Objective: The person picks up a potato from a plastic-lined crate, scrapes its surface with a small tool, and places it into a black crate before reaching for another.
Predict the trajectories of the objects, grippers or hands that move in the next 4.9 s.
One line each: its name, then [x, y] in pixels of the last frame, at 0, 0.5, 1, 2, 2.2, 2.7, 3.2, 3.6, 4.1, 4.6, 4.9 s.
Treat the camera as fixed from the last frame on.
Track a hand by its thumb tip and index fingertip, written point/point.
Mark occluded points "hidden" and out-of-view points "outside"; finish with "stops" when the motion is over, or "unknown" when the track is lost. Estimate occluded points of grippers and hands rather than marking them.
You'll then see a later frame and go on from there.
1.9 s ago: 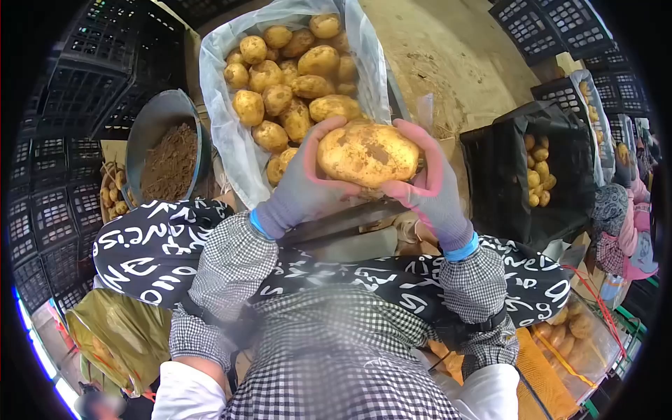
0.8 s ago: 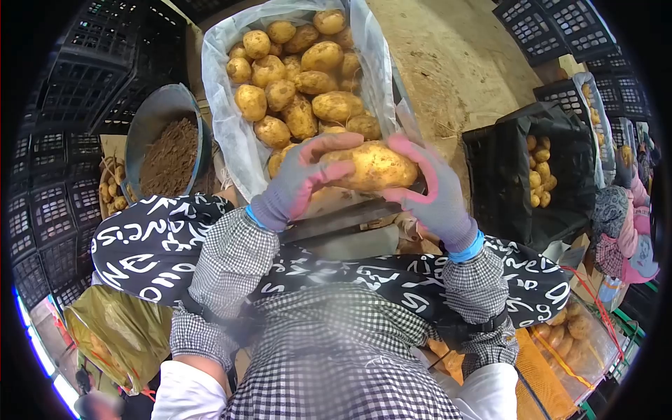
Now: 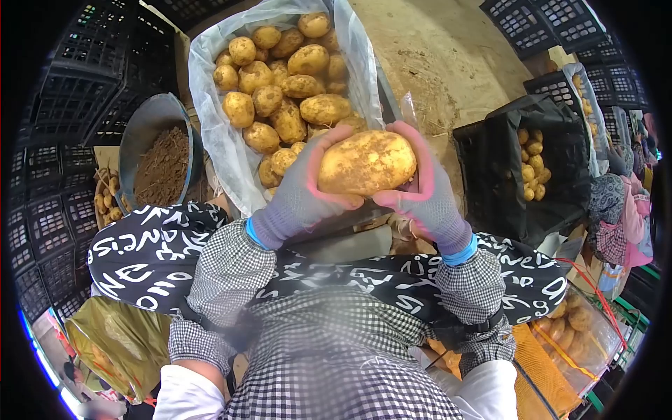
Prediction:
large oblong potato: [366, 163] [368, 175] [363, 178] [359, 152] [360, 158] [357, 145] [361, 153] [374, 170] [370, 158] stops
small scraping knife: [407, 115] [398, 123] [397, 129] [410, 138] [382, 152] [386, 154] [422, 143] [420, 134] [418, 123] [415, 111] [406, 111]
left hand: [359, 207]/[348, 135] [351, 207]/[357, 143] [346, 184]/[349, 141] [358, 197]/[343, 121] [352, 197]/[346, 124] [356, 188]/[334, 118] [352, 199]/[342, 128] [371, 219]/[356, 143] [334, 161]/[341, 134] [359, 196]/[336, 121] [363, 199]/[343, 124]
right hand: [379, 198]/[395, 125] [391, 169]/[391, 135] [377, 211]/[382, 153] [418, 174]/[418, 129] [398, 184]/[390, 141] [399, 177]/[400, 141] [432, 147]/[410, 128] [417, 151]/[371, 141] [413, 159]/[378, 136] [374, 197]/[395, 128] [394, 179]/[398, 131]

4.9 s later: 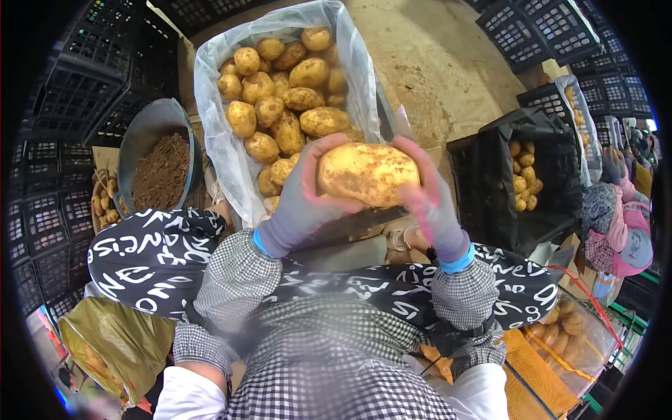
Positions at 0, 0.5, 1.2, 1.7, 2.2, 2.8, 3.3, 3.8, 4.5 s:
large oblong potato: [369, 174] [358, 188] [366, 198] [519, 144] hidden hidden hidden hidden hidden
large speckled oblong potato: [324, 121] [324, 121] [324, 121] [327, 120] [335, 115] [346, 175] [354, 175] [363, 169] [367, 176]
small scraping knife: [404, 127] [389, 135] [392, 147] [506, 174] [529, 137] [383, 145] [389, 136] [397, 131] [401, 132]
left hand: [363, 209]/[345, 138] [332, 160]/[351, 157] [346, 194]/[364, 186] [326, 133]/[332, 104] [343, 133]/[341, 112] [351, 173]/[338, 133] [316, 146]/[338, 155] [362, 199]/[348, 139] [346, 174]/[352, 147]
right hand: [393, 190]/[396, 145] [377, 211]/[386, 151] [409, 173]/[388, 159] [538, 162]/[533, 149] [522, 153]/[518, 136] [355, 215]/[379, 155] [367, 200]/[388, 148] [408, 177]/[392, 148] [412, 167]/[396, 146]

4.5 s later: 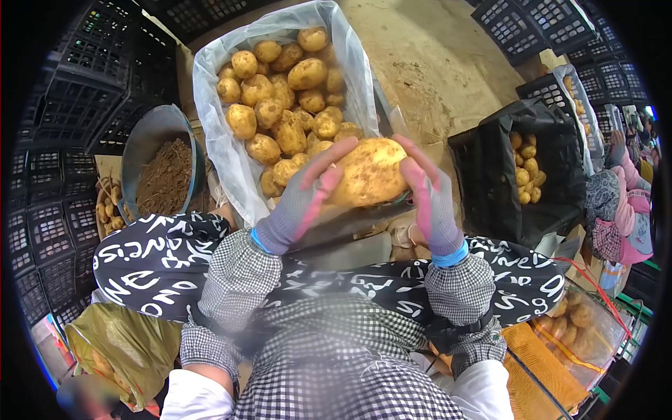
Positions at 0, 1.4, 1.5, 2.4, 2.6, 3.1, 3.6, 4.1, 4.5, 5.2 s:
large speckled oblong potato: [368, 172] [360, 176] [362, 181] [369, 168] [365, 170] [477, 130] hidden hidden hidden hidden
plump oval potato: [307, 75] [307, 75] [307, 75] [307, 75] [307, 75] [307, 75] [302, 84] [380, 154] [363, 179] [358, 183]
small scraping knife: [399, 126] [389, 133] [378, 144] [412, 118] [392, 129] [483, 134] [537, 142] hidden hidden [383, 139]
left hand: [345, 170]/[350, 144] [349, 167]/[346, 156] [353, 176]/[342, 156] [356, 183]/[336, 134] [355, 188]/[333, 130] [340, 93]/[325, 83] [323, 87]/[305, 63] [384, 194]/[374, 108] [374, 204]/[350, 144] [350, 201]/[359, 172]
right hand: [411, 161]/[395, 141] [376, 199]/[384, 152] [392, 180]/[388, 150] [409, 170]/[406, 137] [392, 186]/[392, 142] [500, 145]/[480, 129] [541, 156]/[536, 142] [404, 182]/[385, 131] [368, 213]/[372, 156] [361, 221]/[375, 152]

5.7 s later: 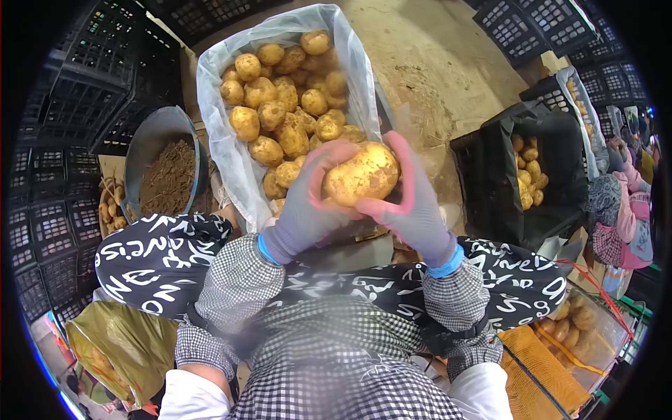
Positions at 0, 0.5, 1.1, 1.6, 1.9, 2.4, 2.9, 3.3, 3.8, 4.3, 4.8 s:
plump oval potato: [361, 175] [368, 177] [354, 172] [356, 171] [360, 169] [361, 159] [360, 171] [345, 166] [344, 165] [347, 173] [351, 171]
small scraping knife: [404, 126] [399, 137] [393, 148] [348, 171] [351, 170] [397, 142] [376, 159] [357, 173] [380, 153] [342, 181] [365, 162]
left hand: [362, 215]/[352, 149] [371, 215]/[352, 154] [336, 176]/[348, 157] [344, 176]/[344, 159] [335, 169]/[353, 159] [358, 195]/[339, 129] [369, 213]/[345, 136] [362, 204]/[330, 135] [356, 200]/[327, 134] [355, 204]/[335, 144] [353, 202]/[342, 144]
right hand: [366, 198]/[388, 142] [389, 170]/[392, 149] [411, 167]/[411, 143] [367, 195]/[362, 165] [372, 186]/[369, 157] [401, 161]/[393, 145] [375, 182]/[379, 145] [376, 195]/[369, 164] [389, 177]/[388, 145] [352, 200]/[348, 169] [373, 179]/[373, 147]

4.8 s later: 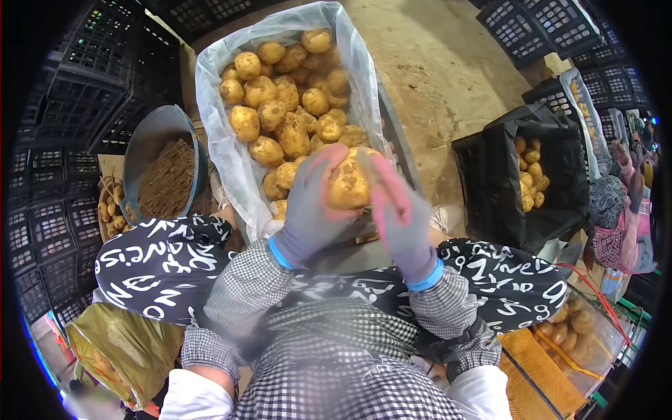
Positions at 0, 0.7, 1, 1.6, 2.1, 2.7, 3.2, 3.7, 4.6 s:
plump oval potato: [355, 178] [350, 173] [359, 180] [368, 178] [369, 180] [66, 255] [78, 371] [88, 336] hidden
small scraping knife: [369, 168] [419, 144] [389, 137] [396, 133] [401, 134] hidden hidden hidden [383, 128]
left hand: [356, 207]/[345, 149] [362, 208]/[331, 144] [366, 217]/[344, 144] [346, 195]/[356, 148] [354, 207]/[355, 138] [73, 281]/[53, 235] [70, 362]/[72, 369] [82, 327]/[81, 337] unknown
right hand: [377, 186]/[377, 153] [405, 179]/[406, 149] [365, 212]/[376, 150] [364, 217]/[382, 147] [368, 213]/[390, 146] [386, 162]/[388, 131] [374, 151]/[374, 126] [380, 158]/[381, 135] [395, 167]/[386, 144]

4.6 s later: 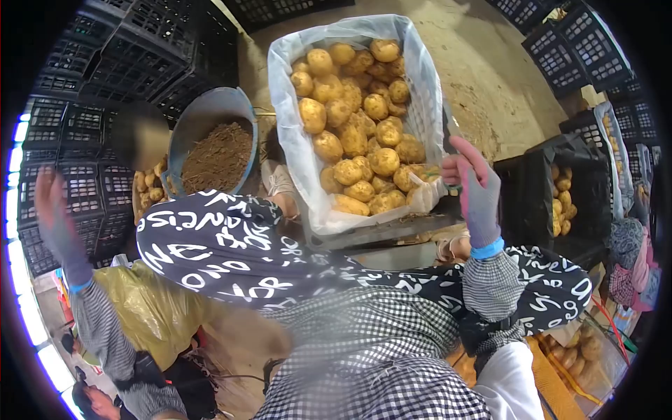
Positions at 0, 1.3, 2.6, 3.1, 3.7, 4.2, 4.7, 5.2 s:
small round potato: [384, 161] [414, 175] [408, 168] [405, 173] [414, 180] [488, 162] hidden hidden
medium oval potato: [312, 114] [312, 114] [312, 114] [312, 114] [312, 114] [312, 114] [359, 129] [434, 172]
small scraping knife: [453, 128] [452, 136] [441, 157] [408, 174] [454, 150] [489, 161] [516, 170] [471, 147]
left hand: [62, 190]/[53, 170] [434, 188]/[426, 140] [427, 184]/[412, 135] [416, 189]/[405, 141] [433, 189]/[424, 148] [409, 155]/[408, 127] [359, 135]/[352, 109] [440, 204]/[427, 138]
right hand: [460, 161]/[453, 142] [449, 178]/[449, 147] [445, 180]/[447, 150] [427, 191]/[423, 164] [426, 195]/[440, 151] [492, 157]/[489, 151] [531, 163]/[525, 153] [450, 199]/[456, 149]

